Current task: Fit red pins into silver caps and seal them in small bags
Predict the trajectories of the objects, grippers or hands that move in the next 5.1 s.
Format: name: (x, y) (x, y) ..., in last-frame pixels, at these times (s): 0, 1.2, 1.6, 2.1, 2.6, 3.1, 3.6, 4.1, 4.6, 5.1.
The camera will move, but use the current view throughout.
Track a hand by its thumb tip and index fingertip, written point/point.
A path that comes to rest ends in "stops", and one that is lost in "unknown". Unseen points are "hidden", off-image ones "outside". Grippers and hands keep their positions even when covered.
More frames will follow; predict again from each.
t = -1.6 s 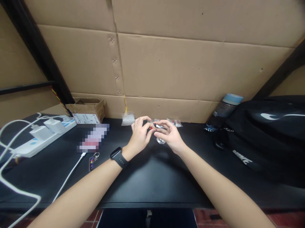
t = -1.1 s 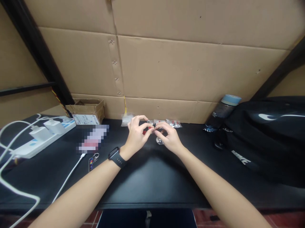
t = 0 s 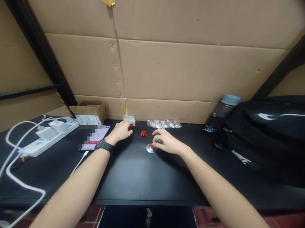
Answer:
silver cap: hidden (159, 134) (158, 132) (157, 130) (156, 129) (155, 130) (154, 129) stops
left hand: (131, 131)/(135, 127) (147, 129)/(147, 130) (149, 128)/(148, 127) (150, 130)/(149, 132) (150, 129)/(151, 129) stops
right hand: (154, 144)/(154, 144) (160, 140)/(157, 134) (160, 138)/(158, 131) (158, 137)/(157, 127) (157, 135)/(157, 125) (157, 136)/(156, 126) (156, 136)/(156, 125) (153, 135)/(155, 125) (152, 133)/(155, 127) (155, 130)/(153, 133)

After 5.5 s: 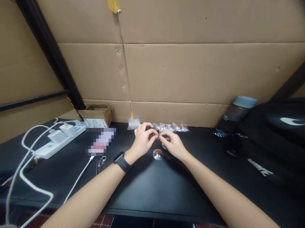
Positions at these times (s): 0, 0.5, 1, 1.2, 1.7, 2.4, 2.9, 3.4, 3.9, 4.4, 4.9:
silver cap: (158, 155) (158, 155) (158, 155) (158, 155) (159, 153) (160, 135) (159, 136) (160, 137) (163, 136) (165, 134) (165, 134)
silver cap: (159, 135) (161, 139) (159, 139) (154, 138) (152, 136) (158, 135) (158, 136) (159, 137) (162, 136) (164, 134) (164, 134)
red pin: (159, 153) (159, 153) (159, 153) (159, 153) (160, 151) (161, 133) (162, 135) (162, 136) (166, 136) (167, 134) (168, 134)
red pin: (159, 136) (161, 140) (159, 140) (153, 137) (151, 135) (156, 135) (156, 137) (156, 137) (159, 137) (162, 134) (162, 134)
left hand: (157, 136)/(157, 136) (159, 141)/(161, 138) (159, 140)/(158, 140) (153, 135)/(154, 137) (151, 134)/(152, 136) (156, 135)/(156, 135) (157, 137)/(157, 136) (151, 138)/(150, 133) (135, 136)/(137, 131) (134, 135)/(136, 130) (134, 134)/(135, 129)
right hand: (160, 137)/(158, 138) (162, 141)/(161, 143) (160, 140)/(160, 141) (158, 156)/(158, 151) (161, 151)/(160, 153) (161, 135)/(162, 136) (159, 136)/(158, 130) (159, 142)/(159, 132) (162, 142)/(161, 132) (164, 140)/(165, 127) (164, 139)/(167, 127)

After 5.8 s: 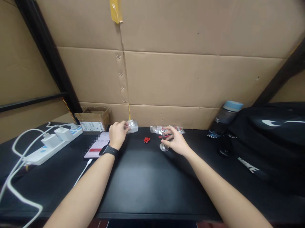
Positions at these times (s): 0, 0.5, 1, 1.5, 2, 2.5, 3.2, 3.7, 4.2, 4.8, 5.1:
silver cap: (163, 136) (163, 136) (154, 149) (155, 156) (151, 158) (149, 160) (143, 154) (144, 155) (143, 152) (145, 155) (146, 150)
silver cap: (163, 136) (162, 136) (153, 150) (154, 157) (150, 159) (148, 161) (143, 154) (144, 156) (143, 153) (145, 156) (146, 152)
red pin: (166, 136) (165, 135) (156, 146) (157, 153) (152, 155) (150, 157) (145, 152) (145, 153) hidden hidden hidden
small clear plastic bag: (131, 125) (133, 137) (136, 155) (140, 153) (141, 156) (143, 157) (147, 163) (145, 159) (143, 153) (145, 155) (146, 151)
left hand: (129, 128)/(128, 126) (137, 148)/(138, 148) (144, 174)/(148, 162) (144, 173)/(150, 163) (146, 177)/(154, 167) (146, 178)/(155, 170) (134, 165)/(141, 161) (136, 163)/(137, 164) (132, 160)/(132, 153) (137, 164)/(144, 156) (139, 153)/(146, 144)
right hand: (162, 142)/(164, 130) (163, 142)/(163, 130) (157, 159)/(154, 143) (156, 166)/(154, 155) (152, 167)/(151, 155) (153, 162)/(149, 155) (155, 148)/(152, 145) (152, 155)/(152, 156) (155, 153)/(154, 151) (150, 158)/(144, 155) (152, 152)/(146, 147)

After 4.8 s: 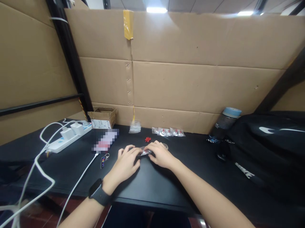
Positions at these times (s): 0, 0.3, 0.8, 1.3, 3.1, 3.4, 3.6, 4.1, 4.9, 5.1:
silver cap: (145, 152) (146, 148) (160, 133) (175, 134) hidden hidden hidden hidden hidden hidden
silver cap: (145, 153) (146, 149) (160, 133) (175, 135) hidden hidden hidden hidden hidden hidden
red pin: hidden hidden (162, 133) (177, 133) hidden hidden hidden hidden hidden hidden
small clear plastic bag: (145, 151) (146, 148) (160, 133) (175, 134) (177, 134) stops
silver cap: hidden hidden (164, 147) (164, 147) (164, 147) (164, 146) (164, 146) (162, 143) (161, 139) (160, 137)
left hand: (137, 160)/(144, 153) (140, 150)/(147, 142) (155, 133)/(154, 128) (157, 140)/(160, 135) unknown
right hand: (150, 155)/(144, 152) (151, 150)/(147, 145) (164, 136)/(166, 128) (181, 136)/(183, 132) (175, 137)/(175, 133) (164, 148)/(162, 142) (164, 152)/(161, 143) (163, 149)/(160, 140) (162, 145)/(161, 137) (161, 143)/(160, 135)

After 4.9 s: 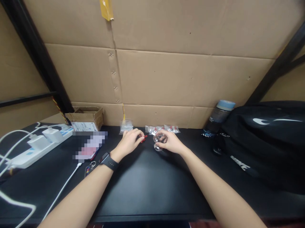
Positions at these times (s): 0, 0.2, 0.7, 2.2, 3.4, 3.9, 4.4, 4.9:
silver cap: (156, 139) (155, 137) (152, 136) (151, 135) (149, 138) (150, 138) (151, 142) (149, 157)
red pin: (145, 137) (146, 137) (149, 137) (150, 138) (147, 138) (149, 138) (149, 142) (148, 155)
left hand: (144, 137)/(143, 139) (146, 137)/(144, 139) (148, 138)/(148, 137) (149, 138)/(149, 138) (147, 138)/(148, 138) (147, 136)/(147, 137) (150, 145)/(150, 148) (150, 159)/(152, 157)
right hand: (157, 145)/(155, 136) (156, 144)/(154, 135) (152, 143)/(152, 132) (152, 142)/(154, 132) (149, 142)/(151, 136) (152, 139)/(151, 140) (154, 139)/(153, 138) (170, 138)/(168, 138)

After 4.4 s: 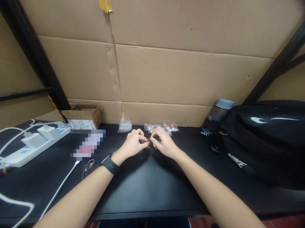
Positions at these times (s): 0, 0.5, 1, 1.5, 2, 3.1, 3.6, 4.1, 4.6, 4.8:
silver cap: (151, 140) (148, 155) stops
red pin: (149, 140) (147, 153) stops
silver cap: hidden (157, 145) (156, 144) (156, 142) (156, 140) (154, 133) (152, 135) stops
red pin: hidden hidden hidden hidden (141, 138) (144, 134) (148, 133) stops
left hand: (150, 143)/(149, 146) (149, 157)/(152, 155) (136, 140)/(137, 138) (139, 138)/(142, 135) (141, 137)/(141, 138) (144, 134)/(146, 132) (147, 133)/(147, 135) (147, 133)/(148, 131) stops
right hand: (153, 137)/(153, 136) (169, 137)/(167, 136) (157, 148)/(154, 142) (157, 146)/(155, 139) (157, 145)/(155, 136) (154, 139)/(155, 130) (153, 140)/(155, 130) stops

